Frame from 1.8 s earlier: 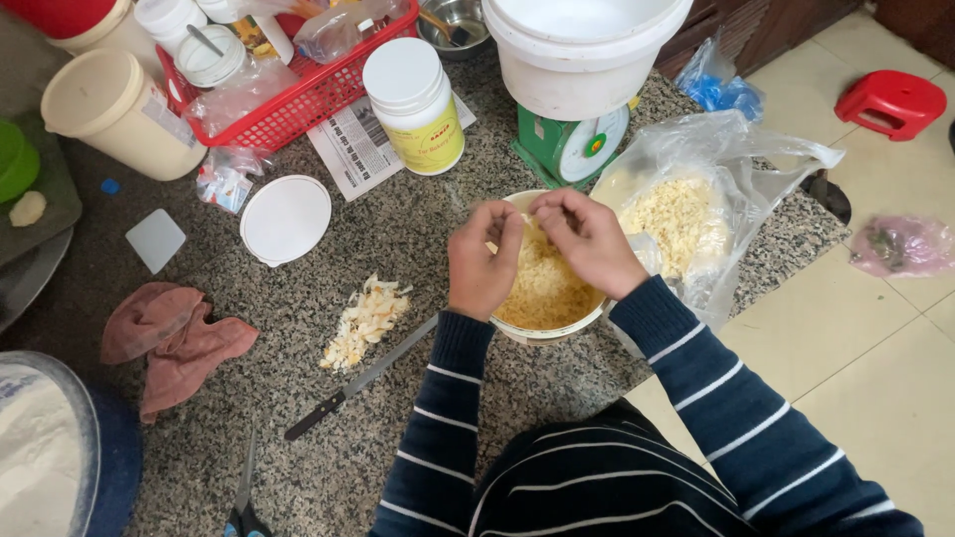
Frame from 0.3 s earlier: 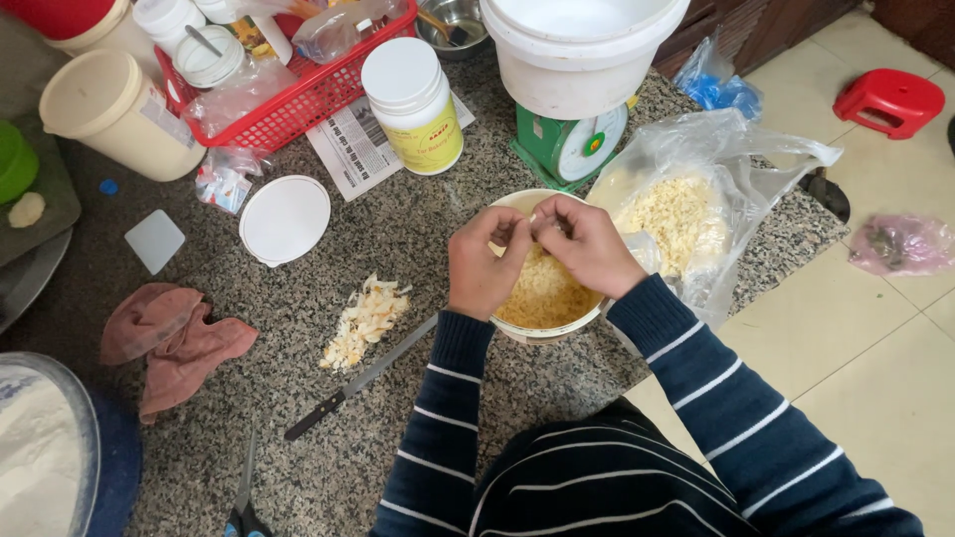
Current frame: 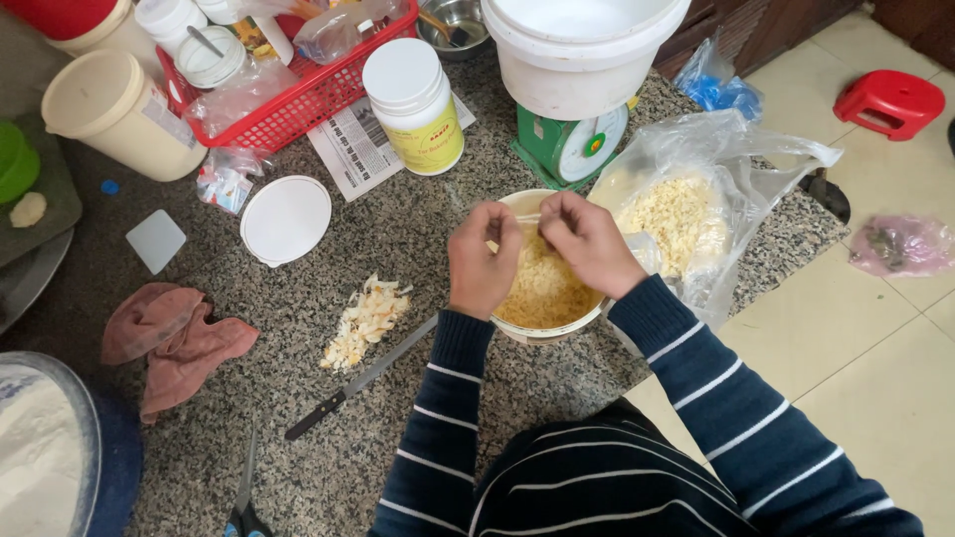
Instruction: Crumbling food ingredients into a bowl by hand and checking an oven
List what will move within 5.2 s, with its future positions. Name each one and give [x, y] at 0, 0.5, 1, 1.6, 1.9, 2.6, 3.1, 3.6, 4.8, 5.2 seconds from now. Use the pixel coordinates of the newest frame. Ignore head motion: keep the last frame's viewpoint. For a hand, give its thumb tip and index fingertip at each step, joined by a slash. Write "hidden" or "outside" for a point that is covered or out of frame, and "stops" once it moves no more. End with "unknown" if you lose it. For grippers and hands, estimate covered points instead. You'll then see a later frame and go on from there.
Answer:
small piece of pale shredded food: [530, 219] [539, 212] [536, 219] [559, 206] [543, 214] [545, 213] [553, 218] [532, 214] [540, 223] [532, 215]
left hand: [509, 218]/[511, 222] [512, 212]/[516, 224] [524, 219]/[528, 224] [514, 212]/[519, 221] [536, 224]/[534, 222] [524, 218]/[525, 220] [547, 236]/[538, 235] [516, 213]/[522, 215] [502, 210]/[506, 210] [513, 216]/[518, 215]
right hand: [542, 222]/[537, 225] [550, 203]/[545, 214] [542, 210]/[540, 220] [568, 189]/[563, 206] [552, 204]/[547, 217] [559, 194]/[540, 212] [569, 181]/[534, 179] [542, 218]/[533, 204] [543, 210]/[533, 215] [538, 212]/[534, 226]

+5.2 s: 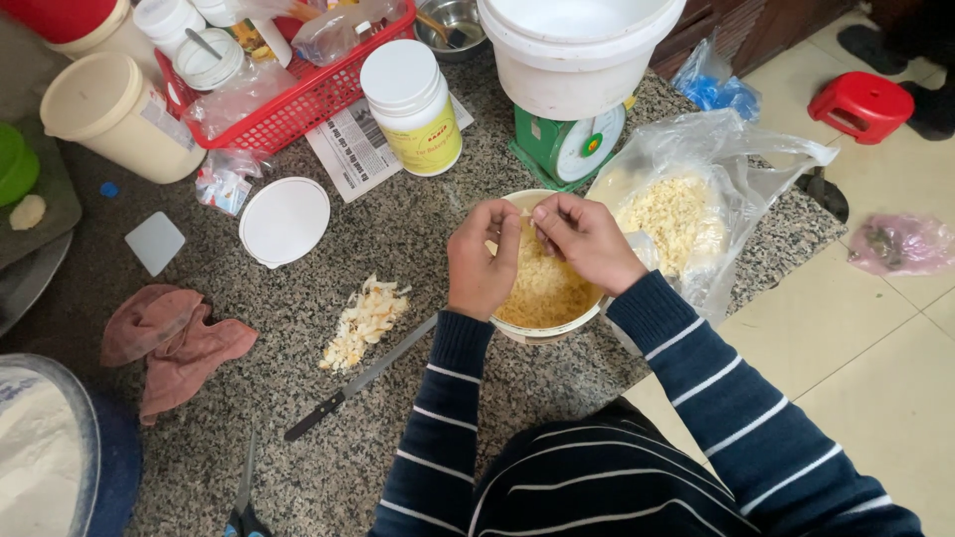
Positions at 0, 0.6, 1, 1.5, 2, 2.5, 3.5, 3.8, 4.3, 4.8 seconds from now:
small piece of pale shredded food: [530, 215] [529, 224] [546, 229] [540, 230] [533, 221] [520, 216] [551, 202] [560, 188] [549, 206] [575, 201]
left hand: [511, 216]/[516, 215] [513, 216]/[517, 215] [520, 218]/[522, 224] [529, 226]/[526, 227] [526, 223]/[526, 223] [509, 216]/[511, 215] [484, 208]/[491, 209] [475, 207]/[484, 207] [515, 216]/[510, 217] [500, 211]/[506, 210]
right hand: [536, 212]/[532, 226] [534, 212]/[532, 233] [554, 194]/[529, 205] [545, 205]/[526, 190] [532, 222]/[529, 205] [531, 224]/[522, 222] [560, 194]/[553, 207] [573, 185]/[567, 194] [559, 194]/[555, 207] [577, 193]/[573, 201]

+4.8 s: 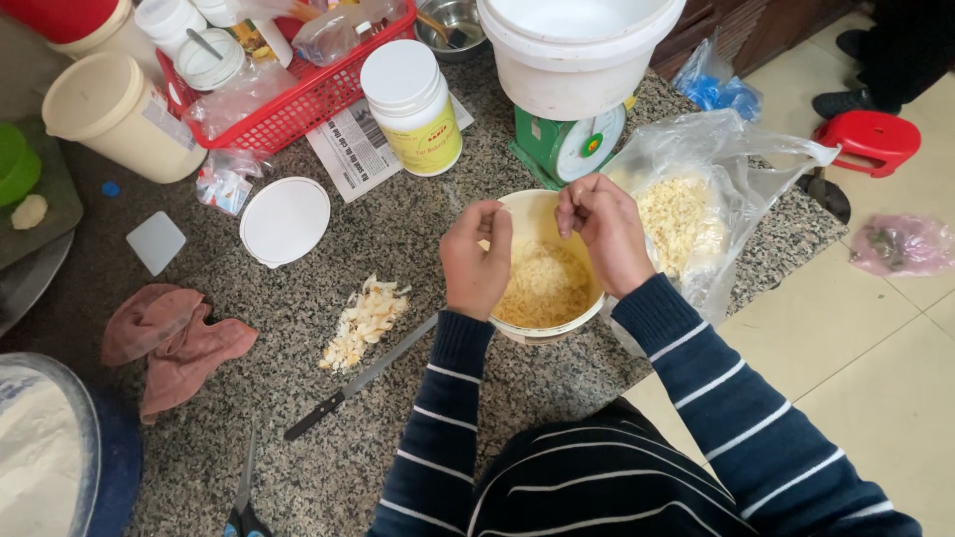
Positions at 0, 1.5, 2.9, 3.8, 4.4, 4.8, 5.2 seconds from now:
small piece of pale shredded food: [576, 200] [546, 195] hidden hidden hidden hidden hidden
clump of pale shredded food: hidden hidden [688, 217] [546, 207] [551, 209] stops
left hand: [501, 210]/[507, 210] [508, 213]/[510, 209] [525, 221]/[527, 221] [524, 223]/[525, 216] [532, 224]/[529, 222] [521, 221]/[515, 213] [501, 215]/[509, 213]
right hand: [578, 192]/[574, 201] [549, 198]/[549, 192] [700, 203]/[699, 200] [534, 214]/[529, 193] [544, 212]/[541, 197] [545, 210]/[541, 198] [552, 207]/[547, 197]

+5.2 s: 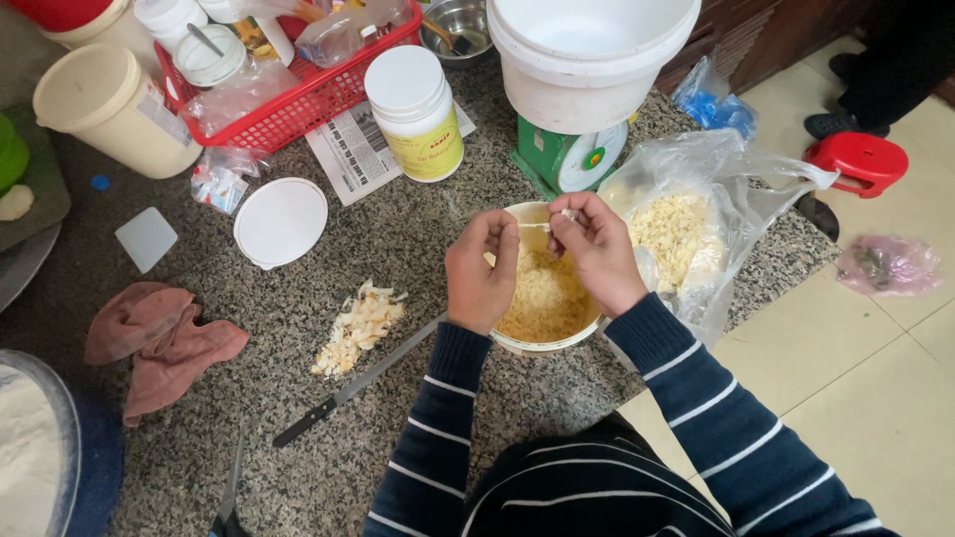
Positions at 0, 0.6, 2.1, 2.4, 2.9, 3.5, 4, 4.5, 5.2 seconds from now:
clump of pale shredded food: [561, 219] [552, 236] [552, 231] [553, 230] [556, 224] [563, 219] [554, 233] [570, 218] [553, 238]
left hand: [505, 224]/[513, 222] [514, 226]/[518, 221] [509, 231]/[511, 233] [524, 231]/[524, 233] [521, 227]/[519, 239] [493, 227]/[498, 232] [525, 233]/[527, 237] [483, 225]/[489, 230] [513, 229]/[515, 233]
right hand: [556, 217]/[551, 208] [531, 235]/[525, 230] [538, 227]/[532, 227] [539, 225]/[534, 225] [544, 219]/[544, 220] [558, 214]/[553, 219] [532, 228]/[534, 228] [568, 208]/[563, 217] [530, 236]/[527, 235]

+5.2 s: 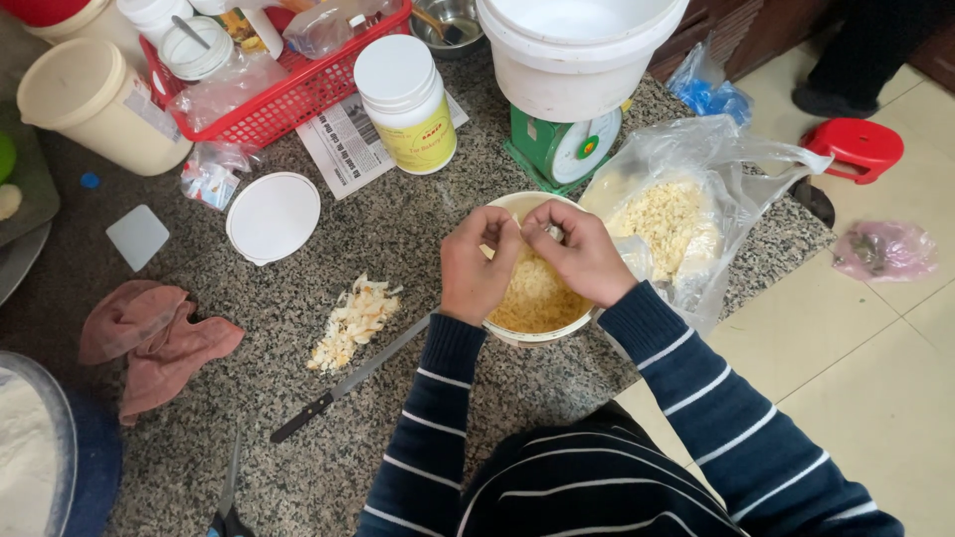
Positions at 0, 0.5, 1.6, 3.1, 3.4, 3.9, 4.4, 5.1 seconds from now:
clump of pale shredded food: [548, 230] [550, 221] [538, 219] [537, 221] [536, 212] [537, 211] [534, 223] [536, 230]
right hand: [524, 228]/[521, 226] [543, 209]/[537, 221] [540, 218]/[530, 210] [527, 217]/[520, 224] [537, 212]/[529, 220] [540, 214]/[532, 224] [525, 221]/[520, 230] [539, 210]/[527, 221]

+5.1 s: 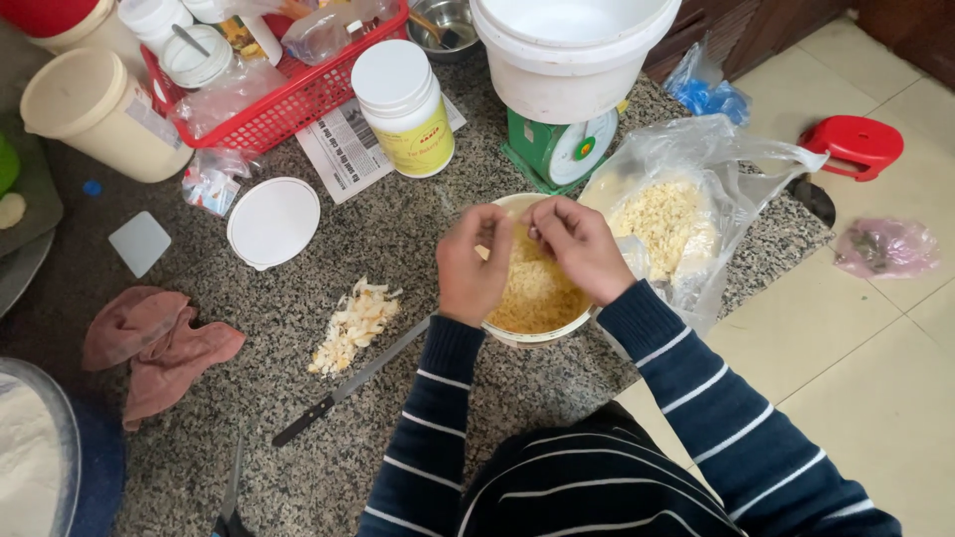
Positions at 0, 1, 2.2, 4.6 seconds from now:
clump of pale shredded food: [534, 231] [544, 226] [589, 211] hidden
right hand: [537, 211]/[525, 222] [551, 206]/[525, 198] [609, 175]/[579, 192] outside

